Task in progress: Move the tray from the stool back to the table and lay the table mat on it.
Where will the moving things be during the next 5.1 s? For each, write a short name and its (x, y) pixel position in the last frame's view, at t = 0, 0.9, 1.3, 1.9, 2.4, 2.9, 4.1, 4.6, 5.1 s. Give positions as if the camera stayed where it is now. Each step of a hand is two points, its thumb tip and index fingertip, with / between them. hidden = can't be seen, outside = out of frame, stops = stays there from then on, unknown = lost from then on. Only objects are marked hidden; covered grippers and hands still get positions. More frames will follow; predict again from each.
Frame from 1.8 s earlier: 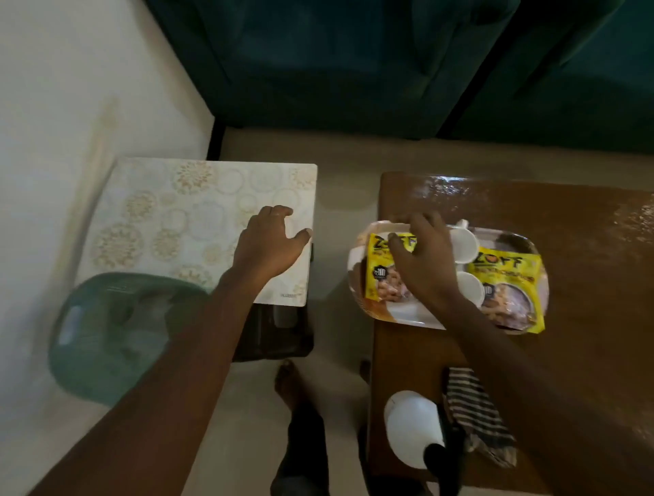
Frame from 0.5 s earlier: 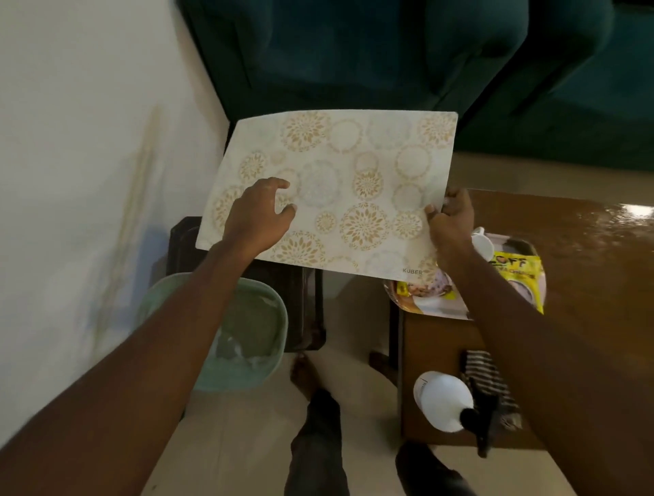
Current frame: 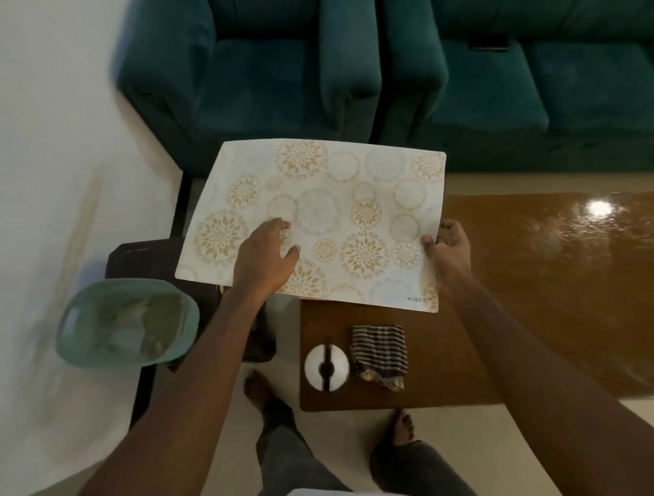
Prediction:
white floral table mat: (321, 219) (566, 278) (608, 290) (546, 294) stops
left hand: (297, 247)/(287, 225) (541, 295)/(517, 264) (582, 303)/(548, 280) (527, 317)/(503, 297) (543, 311)/(498, 279) (543, 313)/(502, 279) (529, 306)/(493, 282) (448, 297)/(434, 288) (407, 304)/(393, 294)
right hand: (424, 236)/(431, 227) (653, 297)/outside outside (617, 297)/(623, 284) (578, 302)/(579, 277) (580, 305)/(583, 280) (570, 300)/(567, 276) (476, 277)/(467, 266) (415, 261)/(410, 265)

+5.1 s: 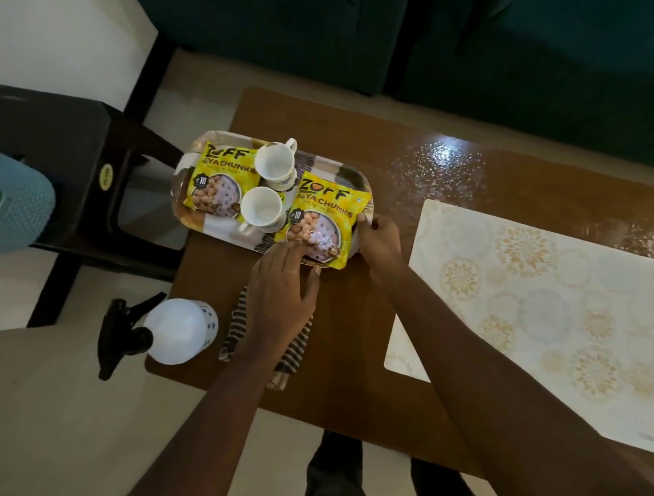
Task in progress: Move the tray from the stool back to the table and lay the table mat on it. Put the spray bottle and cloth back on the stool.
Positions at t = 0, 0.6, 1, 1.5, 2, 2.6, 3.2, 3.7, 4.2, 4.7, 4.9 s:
serving tray with cups and yellow packets: (272, 199) (360, 231) (500, 298) (546, 322) (551, 321) (547, 320) (539, 316) stops
left hand: (313, 269)/(302, 249) (340, 262)/(332, 253) (420, 282)/(406, 269) (463, 288)/(441, 265) (482, 300)/(455, 261) (504, 308)/(485, 262) (481, 308)/(446, 264) (493, 344)/(451, 295) (432, 444)/(384, 345) outside outside
right hand: (362, 213)/(359, 219) (463, 241)/(449, 250) (608, 323)/(593, 330) outside/(640, 342) outside (622, 331)/(641, 303) (612, 341)/(634, 314) (645, 362)/outside (507, 443)/(529, 380) outside outside

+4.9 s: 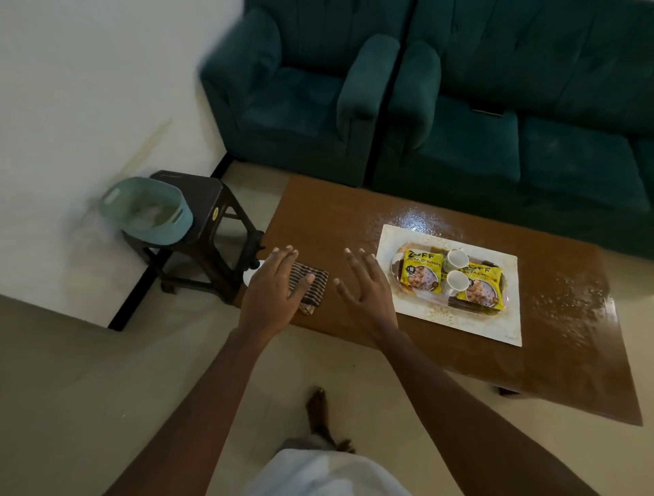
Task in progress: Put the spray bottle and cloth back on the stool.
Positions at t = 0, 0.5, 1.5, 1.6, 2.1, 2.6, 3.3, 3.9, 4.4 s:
white spray bottle with black trigger: (252, 272) (252, 272) (266, 275) (268, 275) (256, 293) (211, 290) (88, 206) (127, 199) (143, 216)
dark checked cloth: (309, 286) (309, 286) (302, 281) (304, 280) (294, 310) (251, 273) (129, 191) (155, 197) (176, 222)
left hand: (310, 275)/(294, 251) (247, 268)/(234, 240) (262, 282)/(260, 245) (265, 280)/(264, 245) (255, 287)/(254, 262) (206, 276)/(196, 249) (63, 185)/(54, 153) (111, 182)/(113, 158) (129, 202)/(134, 182)
right hand: (337, 280)/(349, 248) (289, 272)/(302, 241) (282, 284)/(303, 266) (279, 284)/(300, 263) (281, 324)/(279, 296) (246, 277)/(237, 265) (121, 198)/(108, 182) (145, 193)/(144, 187) (154, 230)/(165, 211)

